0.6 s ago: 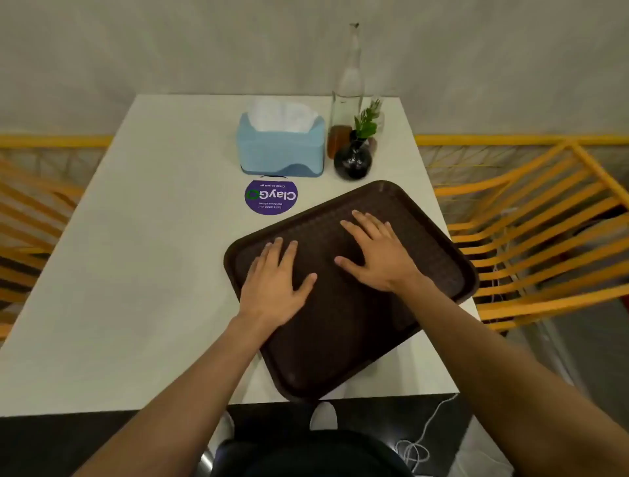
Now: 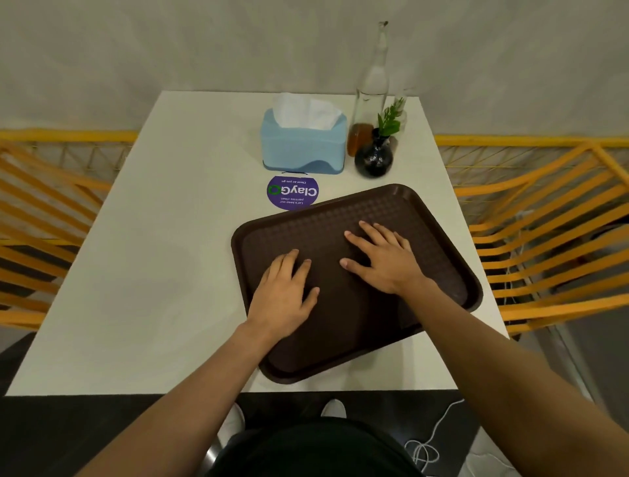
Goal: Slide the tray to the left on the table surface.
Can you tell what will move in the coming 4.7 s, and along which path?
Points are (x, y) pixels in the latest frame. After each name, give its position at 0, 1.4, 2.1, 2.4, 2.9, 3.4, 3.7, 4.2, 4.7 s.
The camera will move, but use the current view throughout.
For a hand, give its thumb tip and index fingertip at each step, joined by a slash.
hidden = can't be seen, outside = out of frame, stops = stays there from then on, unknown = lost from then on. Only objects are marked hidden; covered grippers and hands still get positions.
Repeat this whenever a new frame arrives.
dark brown plastic tray: (351, 275) (205, 267) (181, 256) (180, 252) (158, 249) (169, 247) (172, 244) (168, 248) (168, 249)
left hand: (318, 287)/(305, 259) (188, 287)/(175, 257) (167, 262)/(160, 229) (162, 258)/(162, 223) (120, 241)/(115, 214) (121, 252)/(93, 219) (123, 249)/(97, 217) (122, 254)/(92, 220) (121, 253)/(91, 220)
right hand: (344, 258)/(348, 231) (220, 263)/(245, 238) (206, 258)/(220, 236) (199, 259)/(217, 239) (185, 252)/(207, 237) (219, 249)/(250, 225) (221, 247)/(255, 223) (217, 250)/(250, 225) (218, 250)/(250, 225)

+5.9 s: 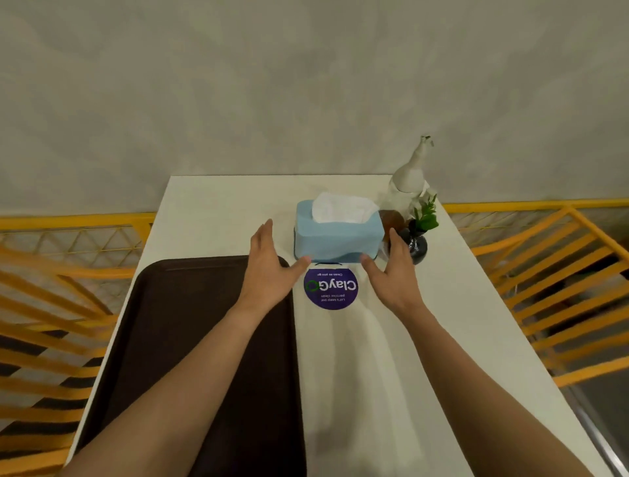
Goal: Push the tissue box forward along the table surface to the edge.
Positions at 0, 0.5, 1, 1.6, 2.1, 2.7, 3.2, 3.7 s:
light blue tissue box: (338, 231) (341, 229) (329, 224) (265, 218) (212, 218) (198, 209) (201, 180) (200, 173)
left hand: (310, 257)/(268, 221) (337, 235)/(312, 214) (322, 230)/(300, 215) (251, 224)/(231, 210) (193, 224)/(173, 210) (166, 223)/(150, 197) (170, 197)/(156, 167) (171, 190)/(156, 161)
right hand: (362, 253)/(389, 228) (363, 243)/(378, 226) (362, 233)/(366, 225) (298, 221)/(302, 219) (240, 225)/(255, 218) (220, 220)/(240, 198) (222, 188)/(239, 171) (219, 182)/(238, 163)

